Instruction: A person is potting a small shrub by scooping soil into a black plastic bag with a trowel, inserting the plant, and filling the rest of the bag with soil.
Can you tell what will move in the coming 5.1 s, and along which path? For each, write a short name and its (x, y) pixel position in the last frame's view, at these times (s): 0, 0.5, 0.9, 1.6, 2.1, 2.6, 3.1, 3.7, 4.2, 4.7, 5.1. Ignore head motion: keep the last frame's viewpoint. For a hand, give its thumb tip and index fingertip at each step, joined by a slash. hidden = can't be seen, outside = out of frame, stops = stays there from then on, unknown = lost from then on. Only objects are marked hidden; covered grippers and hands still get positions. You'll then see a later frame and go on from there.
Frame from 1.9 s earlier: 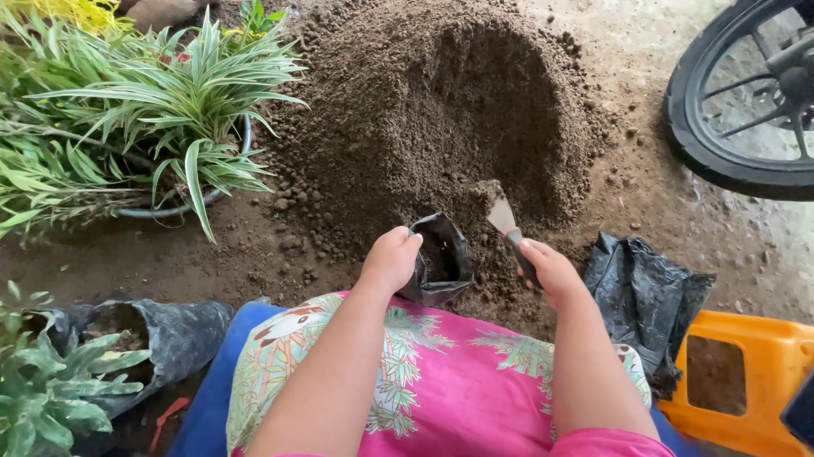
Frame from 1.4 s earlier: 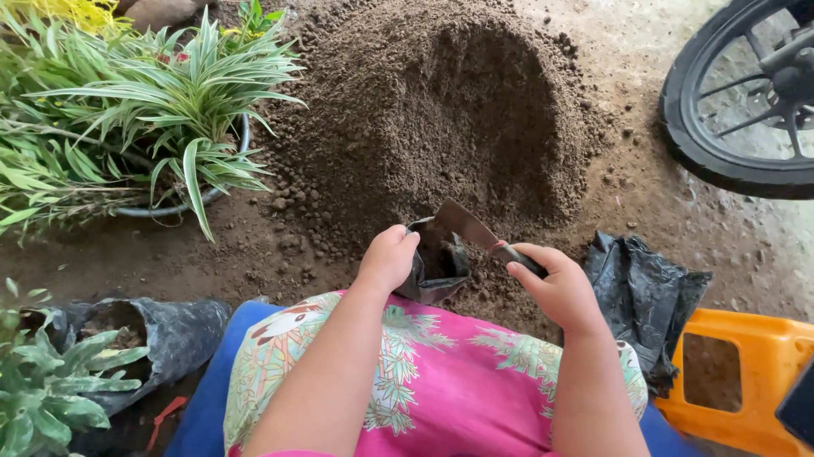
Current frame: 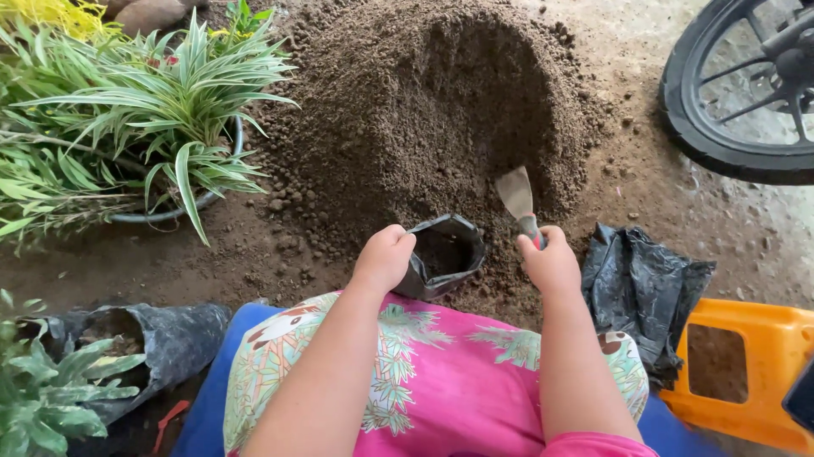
metal trowel with red and black handle: (524, 213) (500, 251) (485, 245) (512, 222) (521, 205) (488, 223) (486, 236) (492, 232) (509, 225) (525, 218) (502, 236)
right hand: (521, 239)/(536, 237) (501, 265)/(516, 258) (482, 261)/(490, 261) (526, 252)/(527, 237) (523, 240)/(536, 223) (490, 247)/(499, 232) (491, 253)/(496, 247) (499, 246)/(499, 244) (531, 249)/(524, 229) (543, 249)/(545, 232) (512, 263)/(514, 247)

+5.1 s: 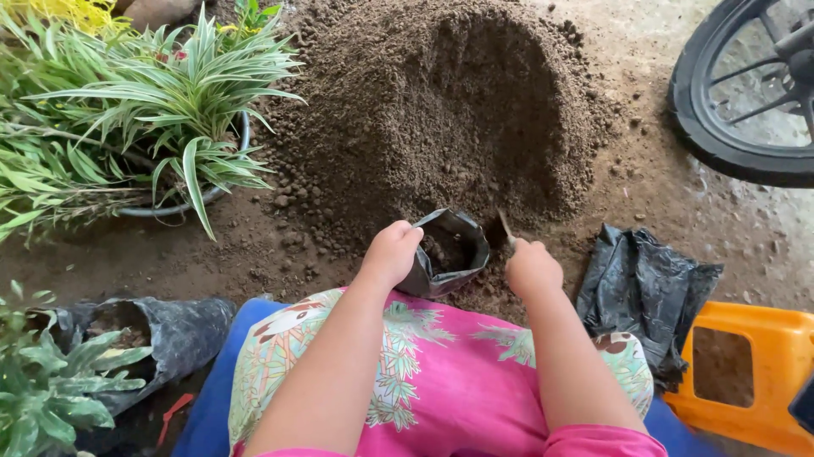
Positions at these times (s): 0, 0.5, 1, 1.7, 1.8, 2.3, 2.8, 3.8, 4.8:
metal trowel with red and black handle: (507, 234) (531, 228) (486, 285) (525, 276) (514, 272) (512, 244) (518, 238) (480, 259) (517, 245)
right hand: (517, 261)/(519, 245) (533, 252)/(541, 237) (504, 272)/(501, 266) (541, 272)/(536, 259) (531, 267)/(527, 256) (528, 257)/(530, 254) (535, 256)/(535, 249) (520, 278)/(512, 258) (527, 261)/(536, 256)

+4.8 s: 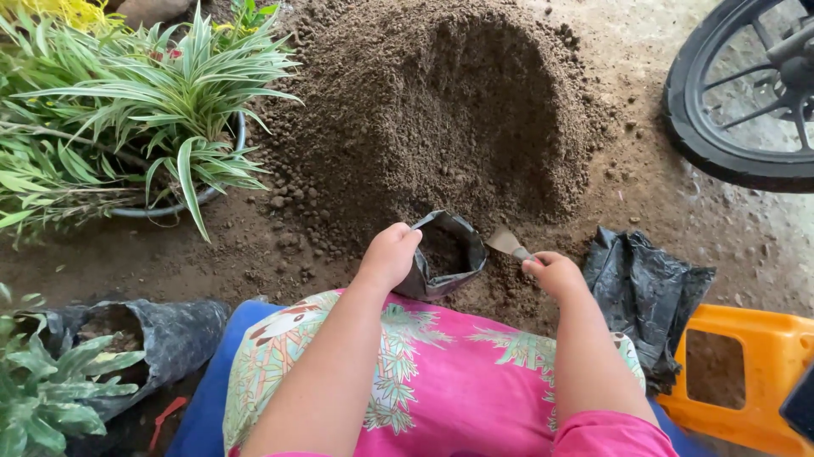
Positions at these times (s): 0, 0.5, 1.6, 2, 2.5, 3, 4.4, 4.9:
metal trowel with red and black handle: (514, 248) (509, 239) (490, 248) (485, 256) (504, 236) (489, 235) (476, 271) (524, 227)
right hand: (524, 264)/(532, 259) (517, 257)/(522, 247) (520, 275)/(521, 249) (512, 279)/(514, 254) (513, 253)/(522, 245) (496, 245)/(498, 246) (503, 306)/(503, 277) (534, 257)/(545, 243)

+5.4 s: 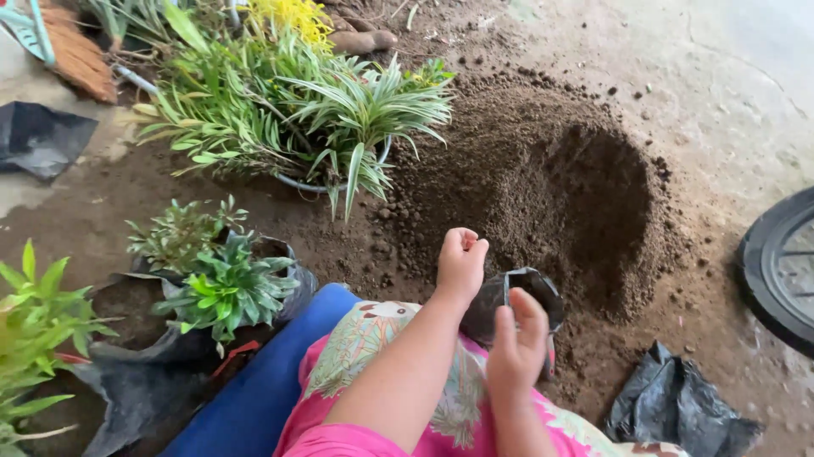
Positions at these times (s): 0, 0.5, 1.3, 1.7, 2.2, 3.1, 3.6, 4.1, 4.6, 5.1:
small green leafy shrub: hidden (223, 66) (240, 64) (258, 39) outside (505, 235) (533, 234) (574, 257) (613, 302) (623, 283)
left hand: (482, 243)/(475, 239) (325, 175)/(319, 166) (311, 114)/(299, 124) (311, 118)/(307, 116) (331, 65)/(315, 56) (558, 271)/(541, 264) (529, 280)/(524, 273) (534, 281)/(524, 282) (530, 302)/(528, 268) (507, 276)/(494, 282)
right hand: (505, 311)/(516, 293) (393, 270)/(395, 255) (396, 268)/(394, 264) (398, 271)/(394, 269) (418, 311)/(414, 310) (569, 368)/(564, 363) (548, 318)/(550, 321) (542, 321)/(536, 325) (556, 298)/(553, 297) (546, 295)/(545, 300)

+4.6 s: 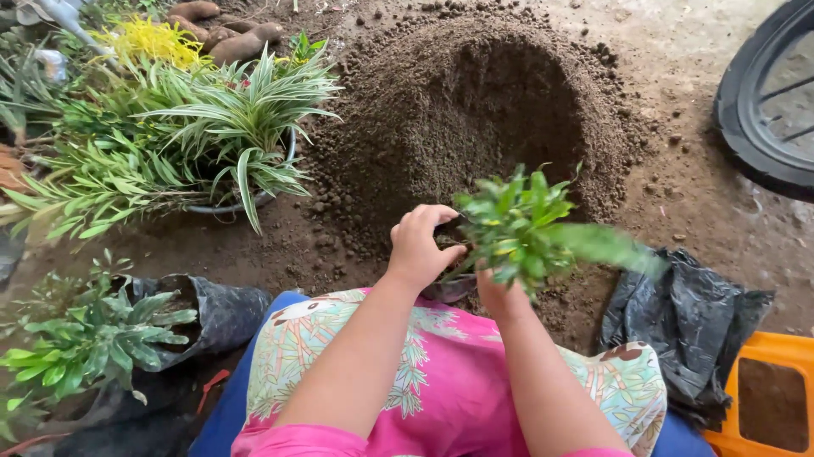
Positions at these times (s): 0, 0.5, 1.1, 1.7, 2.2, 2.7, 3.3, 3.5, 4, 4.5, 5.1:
metal trowel with red and black handle: (497, 263) (497, 263) (497, 263) (497, 263) (497, 263) (497, 263) (497, 263) (497, 263) (497, 263) (497, 263) (481, 241)
small black plastic planting bag: (454, 267) (450, 264) (443, 276) (448, 275) (447, 277) (442, 283) (449, 285) (448, 288) (451, 287) (455, 271) (455, 271)
small green leafy shrub: (511, 231) (519, 210) (460, 210) (494, 217) (479, 222) (457, 225) (470, 228) (468, 237) (444, 225) (422, 209) (426, 211)
left hand: (465, 252)/(453, 218) (431, 234)/(424, 244) (425, 236)/(428, 248) (433, 239)/(425, 247) (427, 240)/(429, 244) (420, 244)/(423, 256) (439, 257)/(424, 251) (437, 256)/(427, 254) (441, 258)/(441, 263) (439, 243)/(432, 256) (440, 238)/(436, 247)
right hand: (486, 240)/(487, 239) (478, 240)/(483, 244) (468, 248)/(466, 253) (474, 255)/(475, 261) (471, 255)/(472, 262) (469, 258)/(468, 267) (471, 261)/(474, 263) (472, 265)/(479, 266) (465, 262)/(472, 235) (517, 270)/(536, 264) (512, 286)/(531, 286)

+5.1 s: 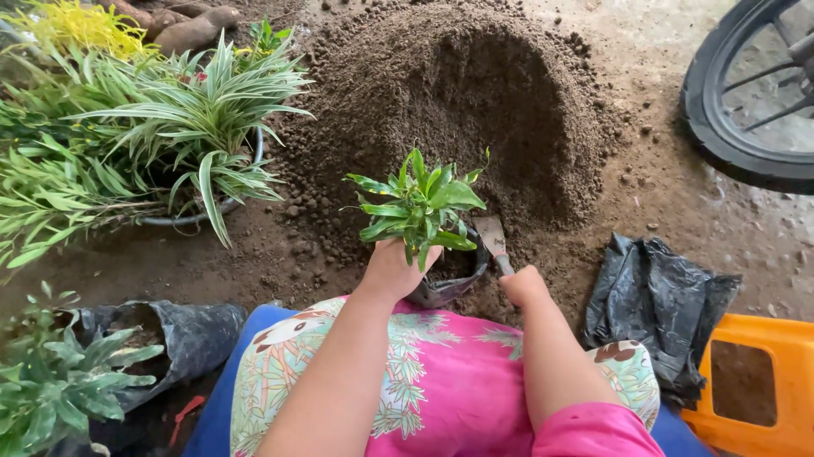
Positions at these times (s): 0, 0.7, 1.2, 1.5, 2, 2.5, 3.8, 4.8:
metal trowel with red and black handle: (499, 251) (493, 262) (523, 245) (529, 270) (492, 281) (494, 284) (504, 229) (474, 271)
small green leafy shrub: (420, 212) (417, 205) (413, 203) (420, 201) (424, 199) (421, 201) (424, 199) (437, 201)
right hand: (502, 280)/(520, 279) (497, 285)/(503, 267) (523, 268)/(531, 244) (547, 281)/(552, 253) (528, 281)/(523, 251) (524, 292)/(521, 258) (515, 262)/(517, 244) (515, 274)/(508, 245)

